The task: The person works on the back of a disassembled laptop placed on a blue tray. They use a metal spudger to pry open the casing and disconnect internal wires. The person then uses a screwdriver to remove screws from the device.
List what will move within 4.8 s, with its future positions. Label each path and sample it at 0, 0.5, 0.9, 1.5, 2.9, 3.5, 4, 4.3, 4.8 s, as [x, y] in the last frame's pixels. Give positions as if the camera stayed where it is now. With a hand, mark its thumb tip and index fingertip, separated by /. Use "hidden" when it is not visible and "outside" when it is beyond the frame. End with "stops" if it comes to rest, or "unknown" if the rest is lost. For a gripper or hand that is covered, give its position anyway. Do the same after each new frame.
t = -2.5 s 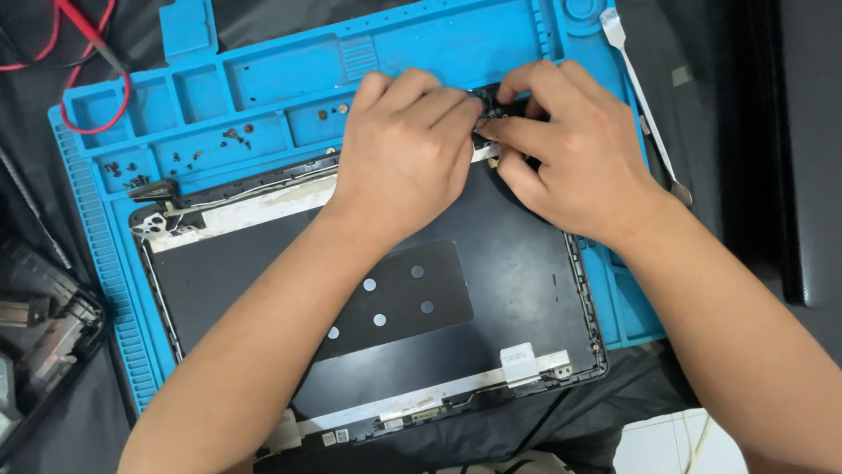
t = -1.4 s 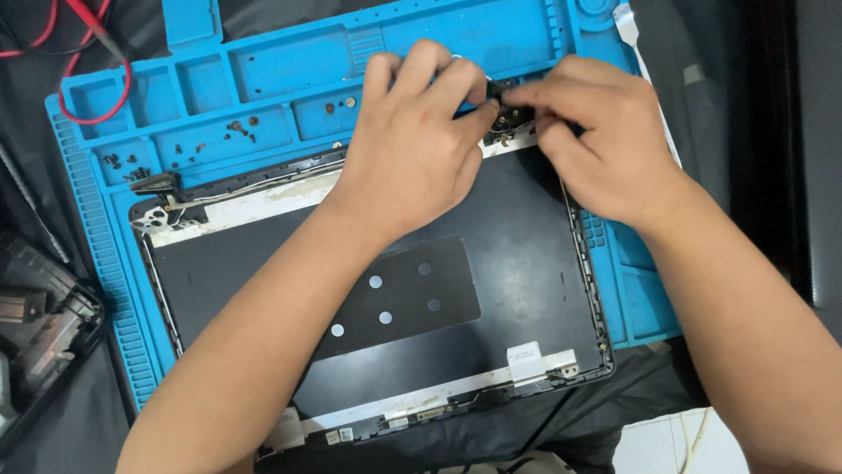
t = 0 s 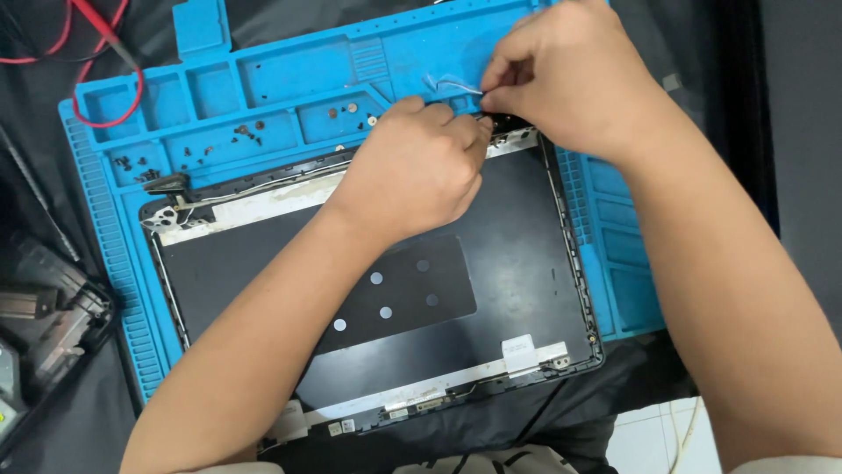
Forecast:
black and white antenna wires: [455, 86] [478, 83] [469, 88] [497, 67] [509, 62] [523, 65] [525, 67] [525, 66] [512, 61]
left hand: [470, 167]/[481, 126] [475, 173]/[478, 142] [472, 167]/[470, 145] [472, 169]/[468, 141] [460, 154]/[477, 123] [458, 164]/[486, 125] [462, 156]/[486, 123] [465, 159]/[486, 124] [462, 156]/[492, 110]
right hand: [491, 103]/[494, 82] [493, 104]/[502, 88] [482, 115]/[473, 77] [478, 88]/[484, 71] [489, 86]/[490, 58] [497, 91]/[506, 80] [504, 92]/[510, 78] [500, 89]/[507, 76] [485, 84]/[492, 68]

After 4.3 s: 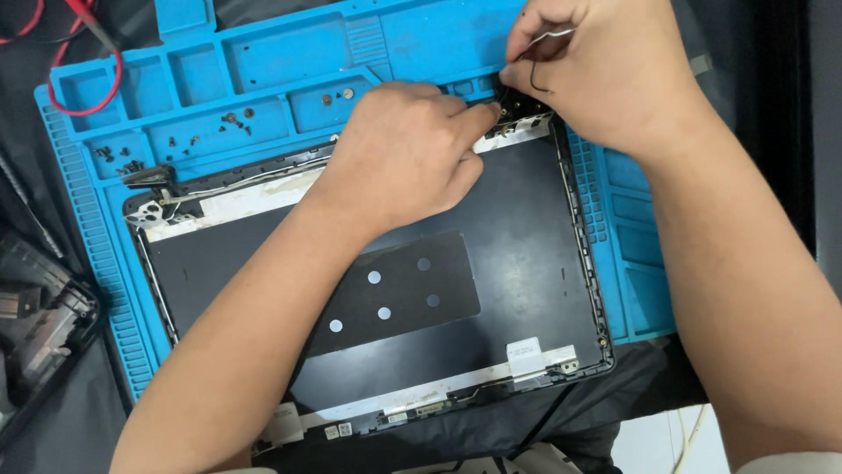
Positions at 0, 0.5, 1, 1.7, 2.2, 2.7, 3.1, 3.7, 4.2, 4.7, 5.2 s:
black and white antenna wires: [534, 47] [519, 42] [514, 41] [519, 43] [528, 37] [524, 39] [518, 53] [490, 67] [500, 69] [496, 67] [492, 58]
left hand: [467, 152]/[490, 113] [464, 149]/[497, 98] [463, 147]/[498, 96] [442, 164]/[476, 126] [443, 160]/[478, 111] [467, 157]/[488, 103] [452, 145]/[485, 100] [453, 150]/[482, 119] [448, 164]/[486, 123] [453, 159]/[481, 123] [458, 155]/[482, 122]
right hand: [506, 73]/[514, 59] [490, 69]/[498, 50] [481, 72]/[496, 48] [486, 80]/[496, 58] [496, 69]/[505, 50] [496, 74]/[504, 51] [501, 82]/[504, 66] [497, 96]/[499, 69] [512, 108]/[503, 76] [496, 88]/[500, 71] [496, 79]/[505, 65]

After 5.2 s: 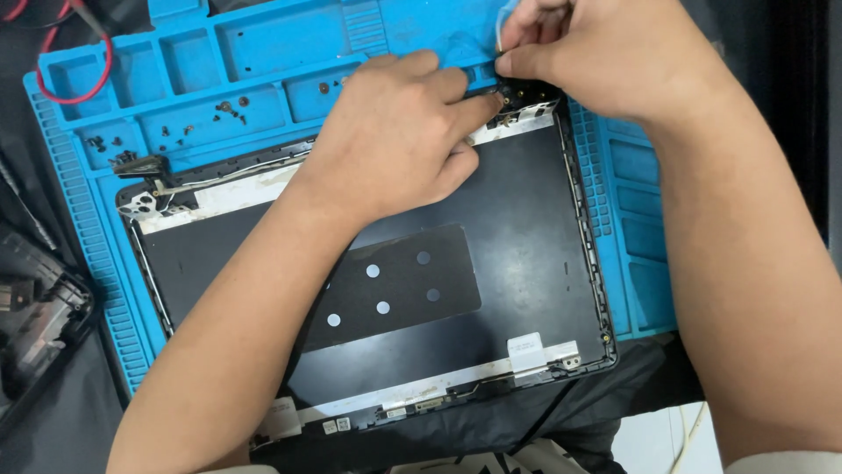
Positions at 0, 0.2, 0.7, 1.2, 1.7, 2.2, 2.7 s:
black and white antenna wires: [496, 43] [492, 45] [489, 62] hidden hidden hidden hidden
right hand: [500, 65]/[509, 50] [501, 60]/[509, 53] [504, 61]/[498, 50] [518, 85]/[503, 72] [514, 96]/[501, 61] [529, 118]/[510, 57] [512, 99]/[511, 57]

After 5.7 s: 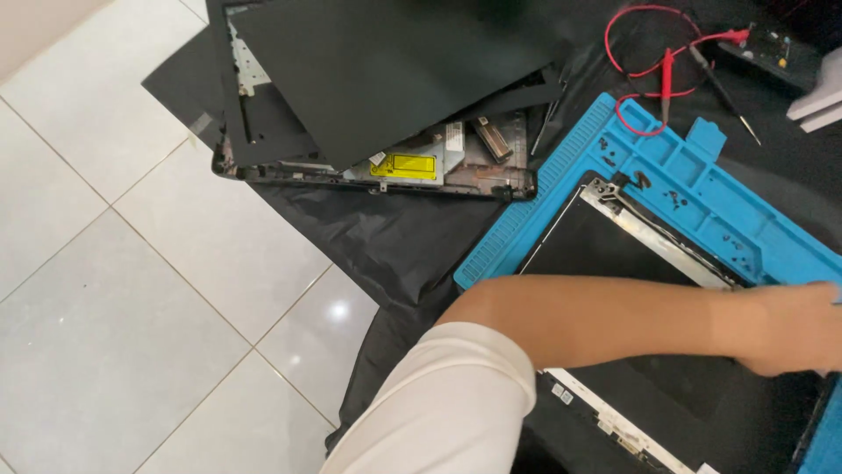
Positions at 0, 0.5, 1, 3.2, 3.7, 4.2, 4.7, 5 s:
metal hinge with long bracket: hidden hidden [409, 95] outside outside outside outside outside
black laptop display panel: [395, 66] [395, 66] [351, 40] hidden hidden hidden hidden hidden
left hand: [794, 352]/[816, 349] [356, 223]/[389, 170] [256, 83]/[266, 51] [458, 350]/[478, 321] [789, 472]/outside [761, 448]/[841, 402] [750, 448]/[839, 405] [764, 432]/outside

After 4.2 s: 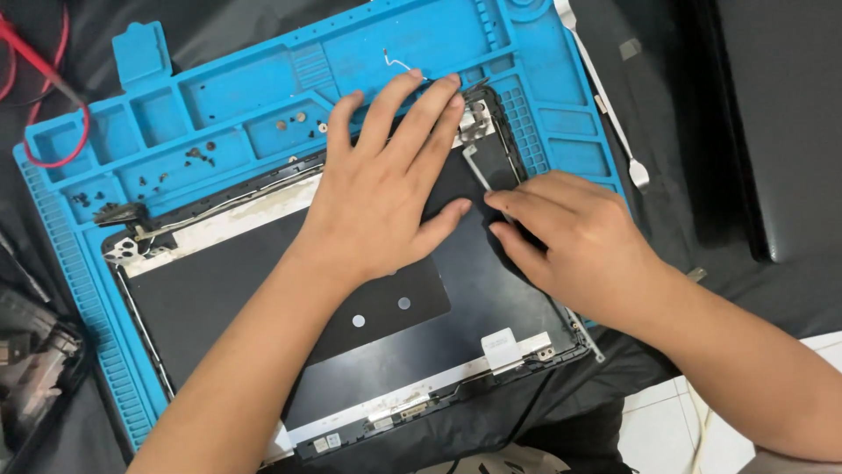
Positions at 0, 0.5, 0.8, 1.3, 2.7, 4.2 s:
metal hinge with long bracket: [489, 191] [491, 205] [535, 169] [536, 180] [498, 186] [146, 371]
left hand: [460, 206]/[453, 102] [457, 212]/[455, 106] [446, 194]/[448, 99] [441, 193]/[447, 119] [446, 194]/[453, 148] [128, 259]/[108, 233]
right hand: [496, 232]/[491, 199] [488, 213]/[487, 181] [525, 179]/[533, 146] [534, 185]/[541, 149] [512, 207]/[499, 177] [126, 204]/[131, 194]

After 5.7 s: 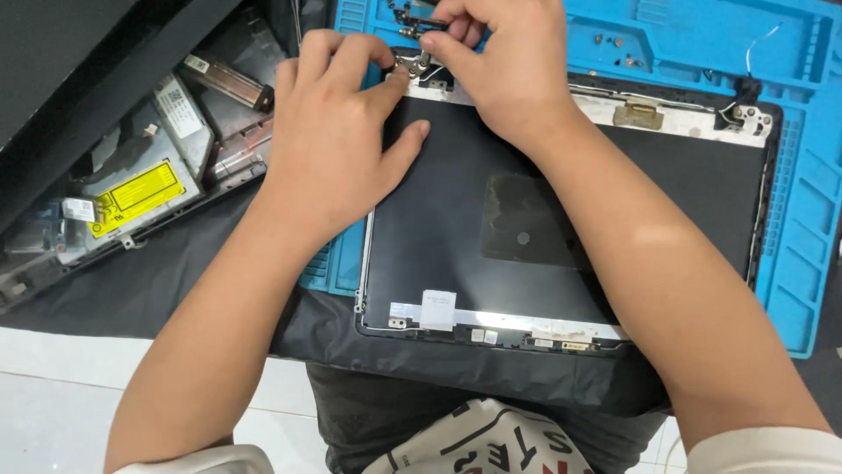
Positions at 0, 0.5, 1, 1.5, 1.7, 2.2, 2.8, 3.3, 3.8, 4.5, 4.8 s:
metal hinge with long bracket: [370, 217] [375, 224] [381, 215] [389, 191] [394, 176] stops
metal hinge with long bracket: hidden hidden hidden hidden hidden hidden [5, 70] [463, 88] [767, 207] [815, 248] [819, 251]
black laptop display panel: [68, 53] [68, 53] [68, 53] [68, 53] [68, 53] outside outside [58, 64] outside hidden hidden
left hand: [416, 133]/[398, 85] [424, 140]/[395, 78] [417, 131]/[379, 75] [428, 143]/[421, 102] [66, 247]/outside outside outside outside [51, 278]/[20, 224] [733, 163]/[779, 114] [737, 163]/[778, 127]
right hand: [432, 44]/[441, 21] [428, 42]/[442, 17] outside outside [101, 1]/outside [103, 45]/[59, 25] [78, 45]/[39, 11] [543, 124]/[535, 88] [832, 290]/[829, 274] [798, 320]/[827, 303] [812, 332]/[829, 315]

